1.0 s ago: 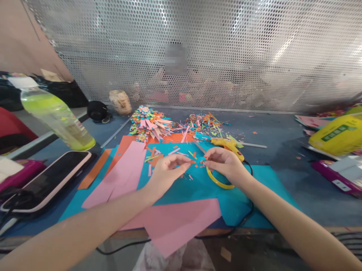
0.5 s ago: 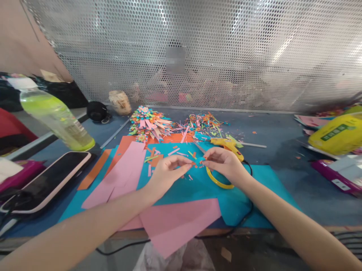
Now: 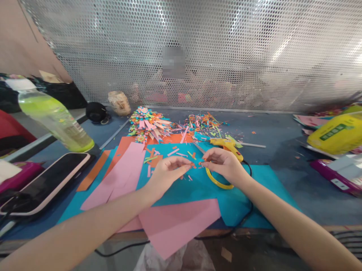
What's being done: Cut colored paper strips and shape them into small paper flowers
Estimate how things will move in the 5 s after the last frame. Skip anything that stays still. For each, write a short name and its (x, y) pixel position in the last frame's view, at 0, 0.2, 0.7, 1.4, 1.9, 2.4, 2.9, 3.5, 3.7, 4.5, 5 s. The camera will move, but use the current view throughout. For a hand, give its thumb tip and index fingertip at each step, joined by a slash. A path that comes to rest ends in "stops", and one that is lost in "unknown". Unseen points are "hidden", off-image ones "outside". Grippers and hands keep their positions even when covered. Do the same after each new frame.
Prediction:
left hand: (192, 165)/(191, 164) (191, 165)/(192, 165) (191, 165)/(191, 164) (192, 164)/(192, 163) (192, 165)/(192, 164) (192, 165)/(192, 163) (189, 163)/(190, 150) (191, 162)/(190, 149) (191, 162)/(190, 150) (194, 163)/(196, 158) (194, 166)/(191, 155)
right hand: (202, 165)/(204, 160) (202, 165)/(205, 160) (201, 165)/(205, 162) (202, 163)/(205, 160) (202, 163)/(205, 160) (202, 164)/(205, 161) (202, 165)/(205, 161) (202, 164)/(205, 160) (202, 164)/(205, 161) (204, 169)/(204, 169) (203, 160)/(201, 157)

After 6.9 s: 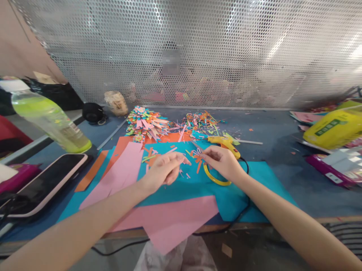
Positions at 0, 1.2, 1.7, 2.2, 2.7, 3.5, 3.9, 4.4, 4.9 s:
small orange and pink paper flower: (197, 157) (176, 150) (163, 136) (171, 144) (171, 145) (171, 144) (172, 146) (176, 151) (172, 150)
scissors with yellow and red handles: (213, 166) (213, 164) (205, 161) (205, 164) (205, 165) (205, 166) stops
yellow hot glue gun: (224, 143) (224, 143) (224, 143) (224, 143) (224, 143) (224, 143) (224, 143) (225, 141) (210, 133)
left hand: (186, 159)/(189, 164) (177, 149)/(175, 149) (164, 137)/(162, 136) (171, 143)/(170, 142) (172, 144)/(171, 144) (171, 142)/(170, 142) (173, 145)/(172, 145) (178, 150)/(176, 150) (176, 148)/(172, 152)
right hand: (201, 155)/(203, 159) (220, 171)/(218, 161) (202, 168)/(207, 151) (201, 173)/(204, 156) (201, 173)/(204, 157) (203, 171)/(206, 158) (213, 152)/(216, 153) (222, 146)/(231, 146) (214, 148)/(218, 134)

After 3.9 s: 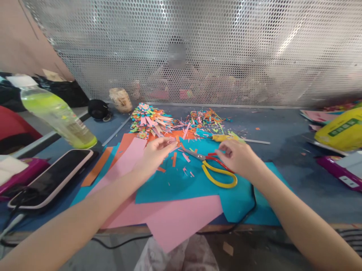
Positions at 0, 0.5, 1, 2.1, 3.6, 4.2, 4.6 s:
small orange and pink paper flower: (175, 144) (180, 149) (176, 148) (176, 148) (182, 150) (187, 155) (189, 156)
yellow hot glue gun: (228, 139) (230, 140) (217, 131) (210, 136) (222, 140) stops
left hand: (177, 143)/(175, 143) (182, 148)/(180, 148) (180, 146)/(175, 150) (179, 145)/(174, 151) (182, 148)/(179, 152) (187, 154)/(185, 157) (189, 156)/(186, 158)
right hand: (218, 151)/(221, 152) (227, 145)/(236, 145) (219, 147)/(224, 133) (218, 148)/(216, 141) (218, 147)/(224, 137) (196, 167)/(196, 166) (196, 167)/(198, 167)

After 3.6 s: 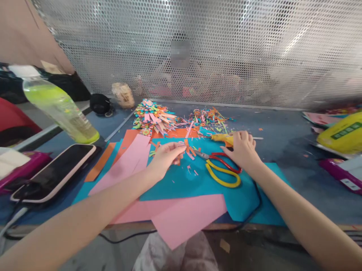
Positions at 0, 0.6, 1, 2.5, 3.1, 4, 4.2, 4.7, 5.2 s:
small orange and pink paper flower: (187, 148) (193, 154) (194, 154) (198, 156) (197, 155) (196, 161) (196, 164) stops
left hand: (188, 146)/(184, 150) (193, 152)/(190, 155) (195, 154)/(192, 157) (198, 159)/(197, 161) (198, 157)/(195, 161) (194, 147)/(196, 170) (194, 148)/(196, 151) (196, 158)/(197, 151) (195, 159)/(196, 152)
right hand: (223, 146)/(229, 137) (201, 166)/(201, 165) (202, 166)/(204, 166) (206, 162)/(208, 165) (208, 160)/(207, 163) (209, 160)/(208, 162) (209, 162)/(208, 164) (208, 166)/(208, 167) (208, 166)/(208, 167)

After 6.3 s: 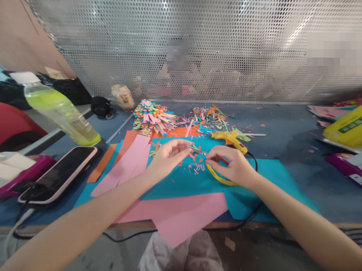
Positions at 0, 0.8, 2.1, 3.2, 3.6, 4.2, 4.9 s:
small orange and pink paper flower: (196, 162) (200, 159) (201, 170) (200, 163) (198, 162) (202, 167) (212, 155)
left hand: (192, 150)/(192, 145) (198, 158)/(196, 157) (205, 177)/(201, 176) (204, 167)/(196, 167) (203, 166)/(196, 166) (205, 174)/(201, 173) (183, 143)/(181, 143)
right hand: (207, 161)/(207, 164) (205, 157)/(205, 161) (206, 167)/(205, 168) (210, 160)/(205, 155) (212, 154)/(208, 153) (207, 169)/(208, 173) (213, 151)/(215, 157)

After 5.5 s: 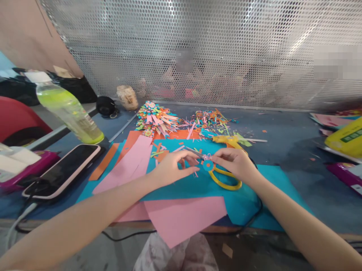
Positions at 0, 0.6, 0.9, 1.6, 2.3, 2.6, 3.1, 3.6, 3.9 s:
left hand: (199, 169)/(200, 159) (198, 166)/(196, 160) (198, 166)/(198, 159) (199, 167)/(201, 159) (198, 166)/(200, 158) (199, 168)/(199, 160) (197, 166)/(200, 157) (196, 164)/(197, 156) (184, 144)/(182, 136)
right hand: (209, 158)/(212, 163) (212, 158)/(214, 160) (212, 157)/(207, 160) (206, 166)/(207, 168) (206, 165)/(208, 169) (205, 167)/(208, 171) (205, 167)/(208, 170) (203, 166)/(205, 171) (209, 159)/(209, 162)

